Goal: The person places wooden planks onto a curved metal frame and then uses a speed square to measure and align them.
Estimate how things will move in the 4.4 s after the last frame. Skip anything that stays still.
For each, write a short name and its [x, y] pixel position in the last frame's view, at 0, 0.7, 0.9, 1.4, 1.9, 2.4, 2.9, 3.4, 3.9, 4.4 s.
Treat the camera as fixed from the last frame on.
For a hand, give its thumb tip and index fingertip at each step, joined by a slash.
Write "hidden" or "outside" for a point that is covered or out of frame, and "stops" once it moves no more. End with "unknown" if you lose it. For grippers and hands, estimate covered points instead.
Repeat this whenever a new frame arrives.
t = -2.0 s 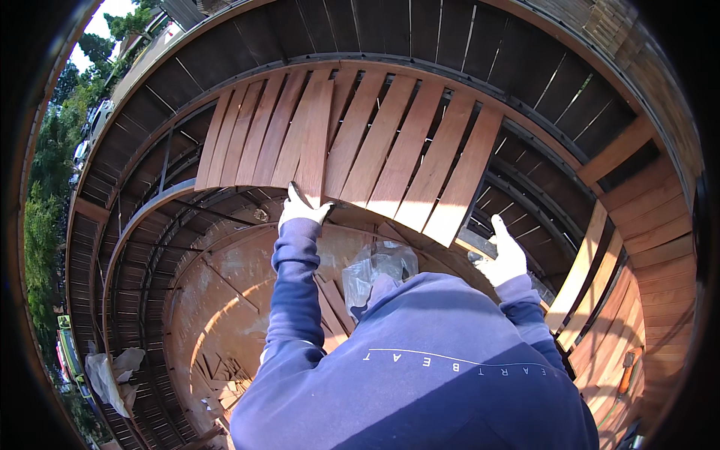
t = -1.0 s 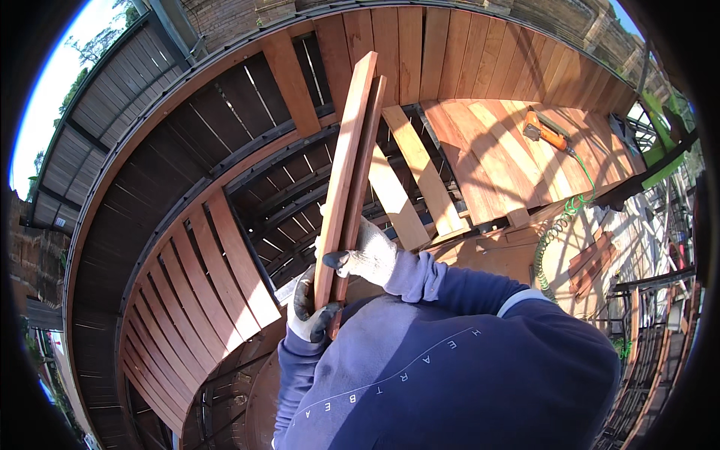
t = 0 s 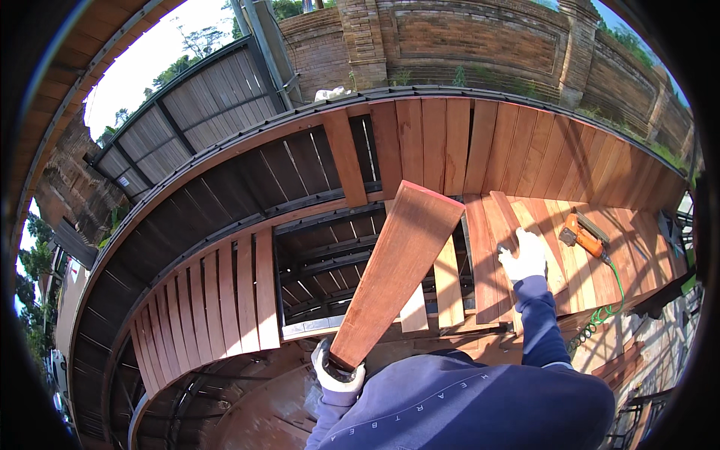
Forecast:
reddish-brown wooden plank: [396, 268] [328, 292] [309, 289] [300, 283] stops
left hand: [362, 364]/[328, 343] [338, 361]/[341, 362] [322, 350]/[325, 354] [302, 346]/[309, 342] [298, 347]/[303, 348] [294, 346]/[303, 346] [305, 348]/[307, 348] [310, 348]/[313, 350] [305, 347]/[306, 348] [305, 347]/[305, 348]
right hand: [506, 253]/[521, 231] [341, 283]/[338, 281] [323, 288]/[320, 287] [311, 282]/[309, 278] [314, 280]/[310, 276] [311, 280]/[309, 277] [311, 281]/[310, 279] [313, 283]/[310, 279] stops

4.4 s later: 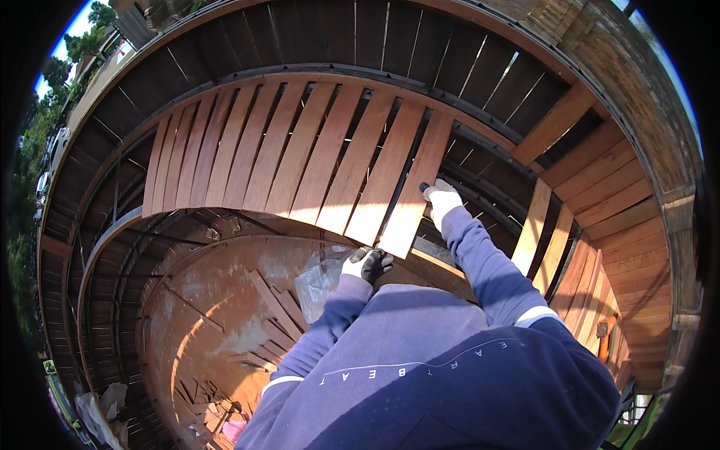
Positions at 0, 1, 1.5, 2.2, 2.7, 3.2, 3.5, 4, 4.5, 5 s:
left hand: [372, 251]/[372, 253] [370, 247]/[375, 250] [370, 249]/[376, 250] [354, 242]/[357, 244] [353, 239]/[352, 237] [350, 235]/[352, 234] [372, 250]/[376, 248] [370, 245]/[375, 246] [369, 244]/[371, 252] [367, 270]/[372, 266]
right hand: [424, 190]/[420, 182] [423, 185]/[421, 179] [423, 185]/[421, 184] [423, 196]/[422, 196] [421, 216]/[418, 201] [419, 215]/[415, 204] [413, 210]/[415, 200] [414, 210]/[417, 199] [412, 212]/[418, 197] [441, 230]/[451, 203]

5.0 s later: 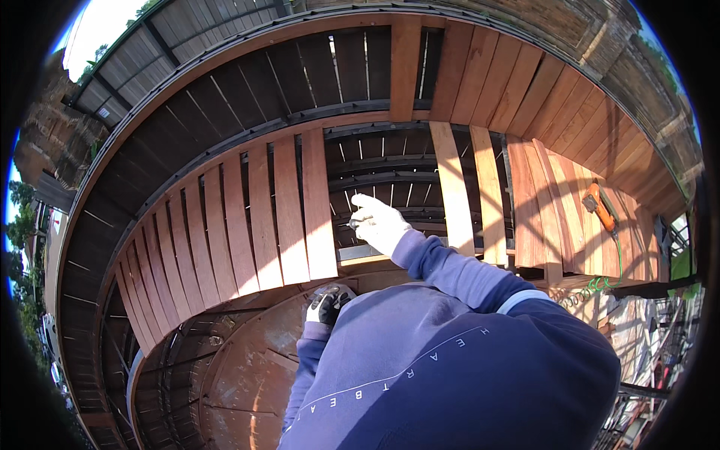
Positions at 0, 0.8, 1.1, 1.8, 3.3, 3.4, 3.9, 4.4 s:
dark reddish wooden plank: [559, 206] [561, 200] [569, 199] [498, 160] [345, 200] stops
left hand: [335, 298]/[338, 292] [388, 284]/[387, 285] [395, 297]/[393, 296] [419, 288]/[420, 275] [348, 274]/[354, 273] stops
right hand: [360, 230]/[356, 201] [560, 220]/[568, 204] [573, 213]/[576, 201] [503, 215]/[497, 190] [361, 209]/[358, 202] stops

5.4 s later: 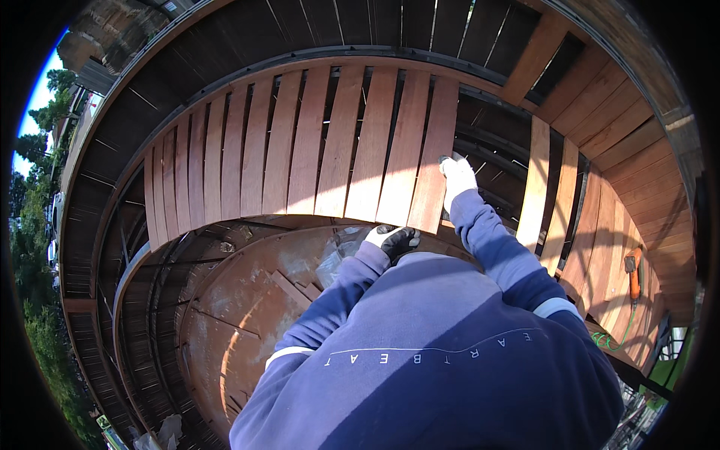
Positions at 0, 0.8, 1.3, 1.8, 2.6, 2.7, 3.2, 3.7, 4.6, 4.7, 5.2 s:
light tan wooden plank: [587, 242] [587, 242] [587, 242] [608, 236] [499, 182] [492, 178] [493, 169] [471, 165] [461, 162] stops
left hand: [407, 232]/[411, 230] [441, 262]/[443, 262] [478, 288]/[475, 282] [467, 286]/[466, 287] [465, 273]/[469, 269] [464, 272]/[464, 270] [440, 259]/[441, 254] [441, 253]/[446, 254] [432, 237]/[430, 236] [432, 238]/[431, 236] [428, 234]/[427, 236]
right hand: [443, 160]/[443, 153] [554, 271]/[567, 258] [581, 278]/[601, 262] [609, 267]/[606, 251] [504, 200]/[507, 182] [493, 198]/[495, 180] [476, 230]/[480, 209] [470, 176]/[468, 168] [461, 169]/[459, 162] stops

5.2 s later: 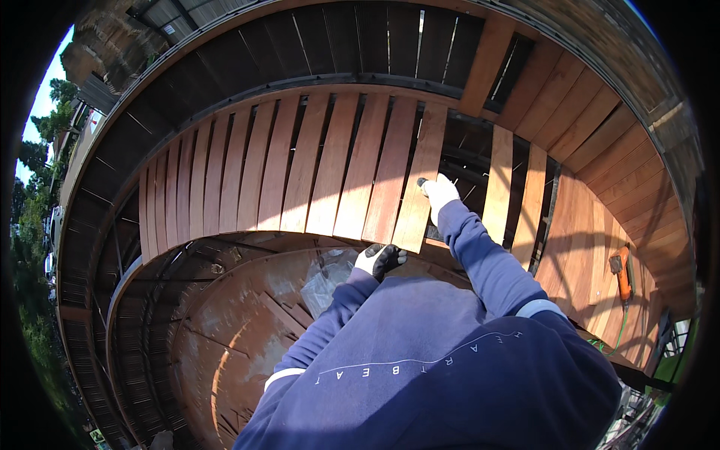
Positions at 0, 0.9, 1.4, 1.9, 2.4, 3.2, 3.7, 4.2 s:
left hand: [390, 249]/[390, 250] [390, 251]/[391, 251] [381, 248]/[387, 251] [389, 247]/[394, 248] [397, 251]/[395, 255] [364, 261]/[368, 257] [377, 266]/[381, 263] [376, 266]/[379, 262]
right hand: [421, 181]/[422, 181] [421, 182]/[421, 179] [443, 173]/[444, 169] [435, 200]/[437, 186] [426, 202]/[434, 185] [432, 216]/[442, 189] [429, 218]/[439, 194] [441, 211]/[441, 193]

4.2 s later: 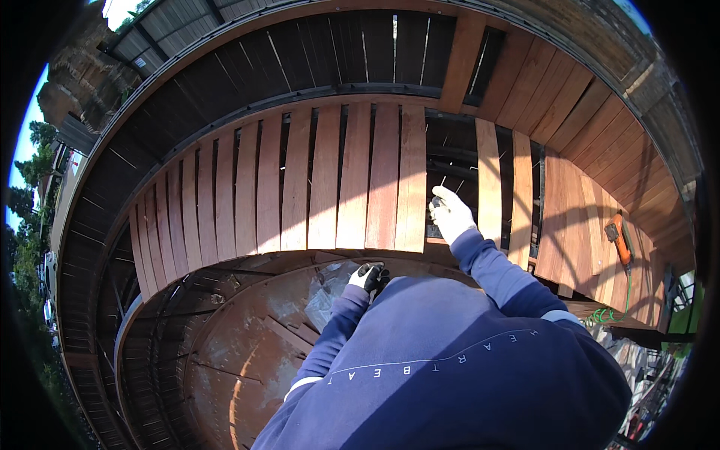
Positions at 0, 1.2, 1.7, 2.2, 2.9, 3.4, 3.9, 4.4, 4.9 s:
pale yellowish wooden plank: [489, 183] [489, 183] [493, 192] [475, 206] [442, 171] [355, 204] [309, 220] [311, 191] [392, 144]
orange-brown wooden plank: [462, 62] [462, 62] [462, 62] [462, 62] [462, 62] [455, 58] [458, 65] [485, 85] [605, 201]
left hand: [379, 274]/[380, 269] [416, 277]/[418, 275] [472, 254]/[470, 255] [467, 276]/[465, 274] [445, 268]/[443, 256] [397, 292]/[391, 283] [356, 304]/[353, 294] [343, 279]/[343, 276] [396, 251]/[395, 239]
right hand: [435, 209]/[433, 192] [579, 267]/[588, 259] [553, 247]/[560, 227] [471, 202]/[478, 183] [464, 148]/[461, 126] [449, 56]/[468, 55] [451, 58]/[464, 59] [478, 86]/[484, 65] [601, 207]/[574, 177]

